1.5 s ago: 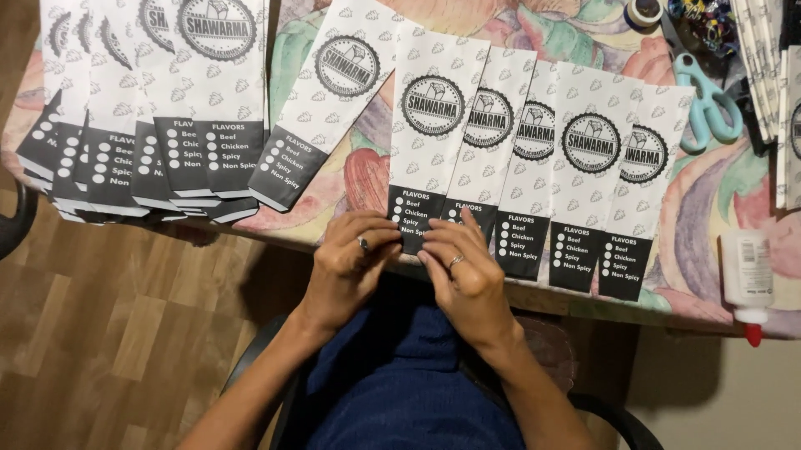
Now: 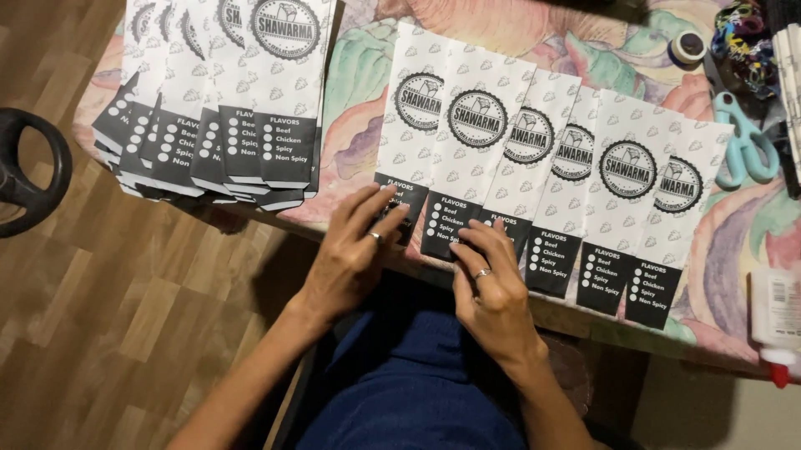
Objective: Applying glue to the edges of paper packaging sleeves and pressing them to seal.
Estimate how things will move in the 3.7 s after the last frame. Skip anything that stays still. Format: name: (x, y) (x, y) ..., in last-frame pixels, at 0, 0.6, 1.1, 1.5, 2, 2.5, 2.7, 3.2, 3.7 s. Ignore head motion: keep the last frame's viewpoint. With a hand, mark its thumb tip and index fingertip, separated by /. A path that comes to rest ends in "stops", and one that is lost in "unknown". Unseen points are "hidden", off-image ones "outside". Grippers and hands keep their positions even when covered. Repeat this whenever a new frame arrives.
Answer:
white and black shawarma paper sleeve: (287, 70) (287, 70) (287, 70) (277, 69) (210, 40) (331, 99) (350, 115) stops
stack of shawarma paper sleeves: (206, 103) (206, 103) (206, 103) (206, 103) (180, 84) (173, 93) stops
left hand: (395, 229)/(408, 208) (374, 244)/(375, 233) (367, 226)/(379, 223) (324, 144)/(311, 109) (235, 114)/(227, 75) (341, 177)/(340, 147) (358, 195)/(363, 173) (322, 225)/(326, 208) (320, 226)/(324, 216)
right hand: (457, 259)/(452, 245) (387, 245)/(392, 242) (398, 240)/(396, 236) (395, 243)/(393, 240) (395, 244)/(394, 239) (395, 245)/(390, 238) (399, 243)/(386, 231) (390, 240)/(377, 228) (332, 231)/(341, 228)

